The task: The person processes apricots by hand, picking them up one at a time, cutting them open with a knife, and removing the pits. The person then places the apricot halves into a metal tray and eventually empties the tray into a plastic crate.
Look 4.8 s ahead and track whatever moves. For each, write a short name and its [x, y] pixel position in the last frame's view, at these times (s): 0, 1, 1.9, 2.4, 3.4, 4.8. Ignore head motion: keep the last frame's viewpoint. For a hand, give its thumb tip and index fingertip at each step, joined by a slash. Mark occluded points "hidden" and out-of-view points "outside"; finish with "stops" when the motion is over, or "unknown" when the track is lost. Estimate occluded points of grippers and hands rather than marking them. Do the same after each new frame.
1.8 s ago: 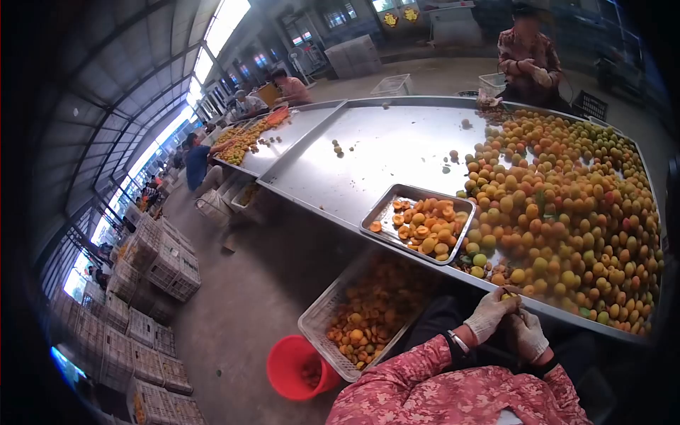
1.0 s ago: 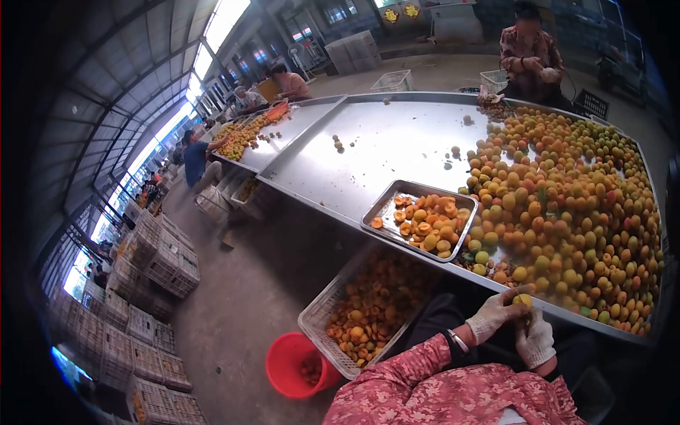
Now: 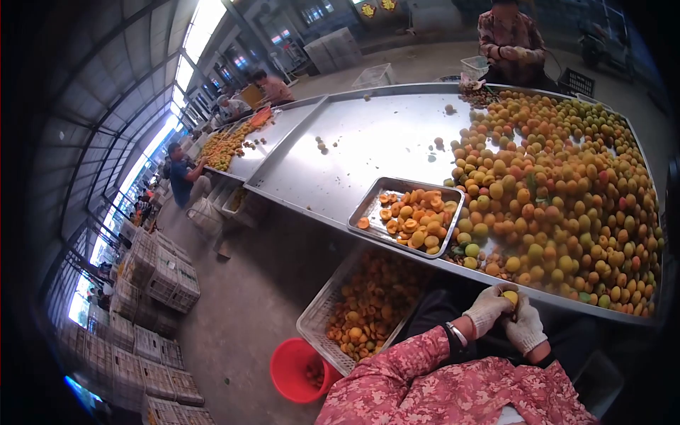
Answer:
yellow apricot: [509, 300] [513, 292] [505, 297] [502, 298] [498, 295] [502, 284]
left hand: [512, 302]/[519, 289] [513, 296]/[517, 281] [511, 298]/[506, 286] [506, 302]/[506, 289] [498, 302]/[503, 287] [508, 295]/[501, 272]
right hand: [504, 315]/[516, 300] [509, 307]/[514, 288] [499, 312]/[501, 292] [493, 315]/[497, 293] [492, 309]/[492, 293] [498, 296]/[497, 286]

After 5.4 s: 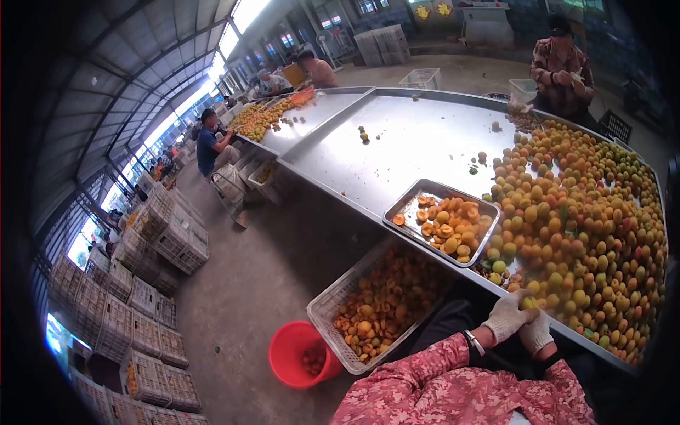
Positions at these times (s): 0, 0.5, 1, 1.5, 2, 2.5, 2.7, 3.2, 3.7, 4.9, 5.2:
yellow apricot: [528, 305] [522, 305] [521, 308] [524, 305] [530, 310] [534, 312] [535, 312] [536, 314] [533, 314] [538, 319] [538, 318]
left hand: [535, 313]/[530, 292] [528, 312]/[521, 295] [528, 314]/[524, 303] [529, 314]/[522, 298] [531, 320]/[529, 299] [534, 314]/[536, 301] [535, 315]/[538, 302] [535, 318]/[540, 304] [534, 316]/[534, 303] [535, 324]/[537, 311] [534, 324]/[541, 308]
right hand: [516, 316]/[517, 304] [509, 317]/[508, 302] [514, 322]/[513, 312] [519, 320]/[530, 305] [520, 324]/[519, 311] [519, 328]/[521, 320] [521, 330]/[523, 323] [520, 335]/[523, 324] [524, 326]/[540, 303] [531, 330]/[541, 310] [527, 334]/[537, 309]

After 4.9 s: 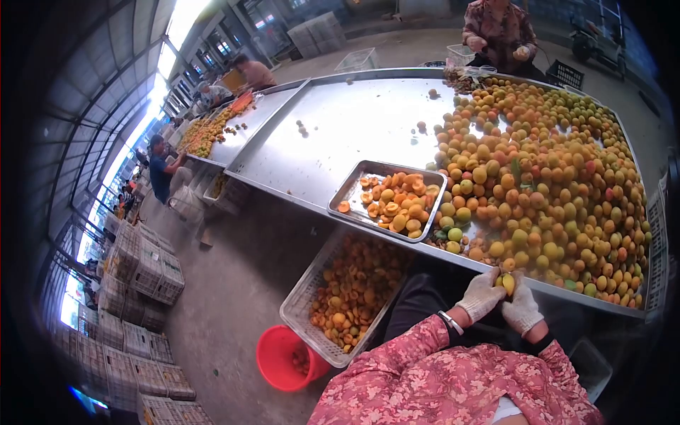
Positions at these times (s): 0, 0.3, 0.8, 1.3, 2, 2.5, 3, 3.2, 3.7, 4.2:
yellow apricot: [506, 283] [505, 282] [506, 280] [505, 274] [504, 276] [486, 266] [505, 278] [508, 282] [504, 289] [509, 286]
red-handled curved knife: hidden hidden hidden hidden [510, 292] [516, 284] [523, 275] [521, 279] [527, 274] [535, 283]
left hand: [503, 289]/[503, 274] [501, 289]/[506, 271] [501, 286]/[508, 267] [503, 277]/[506, 259] [502, 283]/[499, 262] [489, 272]/[489, 259] [506, 288]/[505, 263] [506, 293]/[510, 267] [503, 294]/[508, 282] [497, 280]/[508, 278]
right hand: [500, 296]/[508, 272] [495, 301]/[502, 273] [495, 297]/[501, 266] [495, 288]/[504, 260] [503, 293]/[505, 276] [496, 300]/[500, 285] [507, 284]/[517, 262] [504, 288]/[511, 267] [513, 285]/[510, 281] [523, 284]/[520, 276]

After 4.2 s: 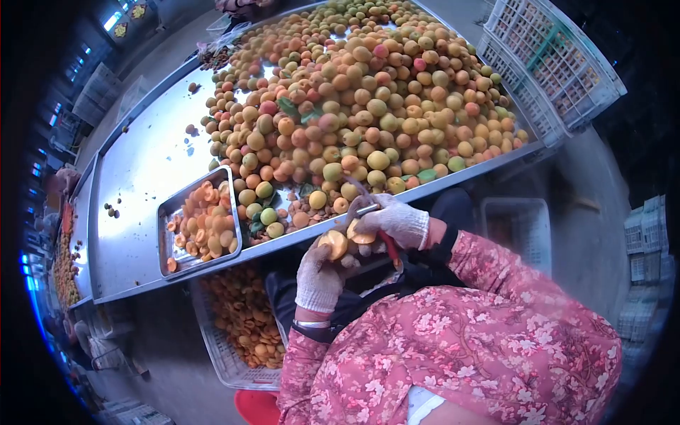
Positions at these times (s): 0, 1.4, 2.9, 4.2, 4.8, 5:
yellow apricot: [344, 240] [219, 243] [309, 243] [312, 235] [310, 233] [316, 234]
red-handled curved knife: [373, 217] [345, 261] [329, 250] [327, 238] [323, 233] [325, 231]
left hand: [325, 246]/[339, 230] [211, 248]/[217, 235] [322, 256]/[298, 226] [317, 241]/[306, 218] [319, 238]/[305, 211] [319, 243]/[314, 216]
right hand: [358, 228]/[350, 221] [334, 271]/[328, 272] [344, 257]/[345, 243] [337, 236]/[336, 225] [338, 230]/[335, 217] [336, 224]/[337, 212]

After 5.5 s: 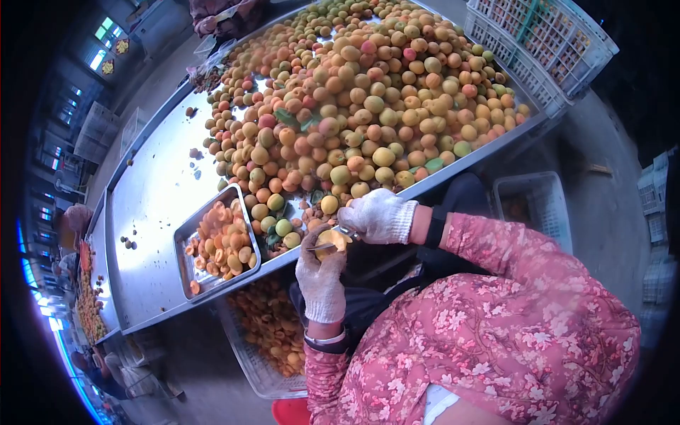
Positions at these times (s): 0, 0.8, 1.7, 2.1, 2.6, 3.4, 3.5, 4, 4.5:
yellow apricot: [331, 244] [282, 240] [305, 248] [322, 255] [359, 252] [388, 249] [387, 247] [381, 242] [376, 236]
red-handled curved knife: [341, 235] [292, 216] [320, 168] [350, 178] [400, 158] [420, 172] [419, 171] [409, 176] [434, 158]
left hand: [339, 254]/[325, 228] [290, 243]/[278, 222] [307, 251]/[294, 230] [337, 254]/[315, 236] [386, 254]/[358, 236] [397, 250]/[393, 225] [395, 251]/[393, 225] [393, 257]/[399, 223] [388, 240]/[368, 218]
right hand: [354, 228]/[352, 219] [299, 226]/[297, 217] [277, 200]/[285, 203] [302, 218]/[309, 219] [370, 170]/[370, 187] [392, 174]/[400, 188] [393, 173]/[400, 188] [386, 177]/[392, 194] [402, 164]/[395, 181]

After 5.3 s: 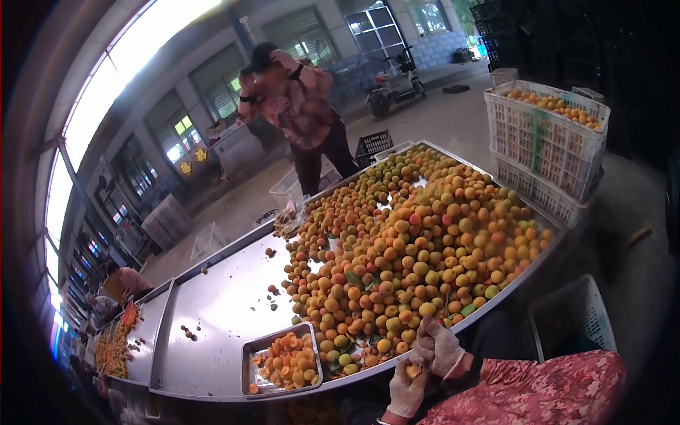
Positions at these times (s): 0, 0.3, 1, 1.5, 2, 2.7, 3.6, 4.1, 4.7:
yellow apricot: [413, 371] [417, 370] [398, 370] [402, 375] [407, 376] [367, 388] hidden hidden hidden
red-handled curved knife: [439, 323] [431, 334] [413, 356] [406, 367] [425, 336] [433, 339] [428, 360] [449, 328] [445, 337]
left hand: [427, 370]/[415, 361] [426, 370]/[419, 358] [402, 370]/[401, 363] [408, 372]/[405, 365] [407, 372]/[411, 365] [360, 381]/[365, 375] [325, 368]/[324, 366] [349, 332]/[343, 326] [349, 336]/[347, 337]
right hand: [428, 314]/[425, 333] [431, 316]/[429, 333] [410, 369]/[405, 358] [404, 379]/[401, 368] [416, 337]/[418, 346] [426, 354]/[426, 357] [424, 375]/[431, 370] [443, 344]/[453, 338] [441, 351]/[451, 343]

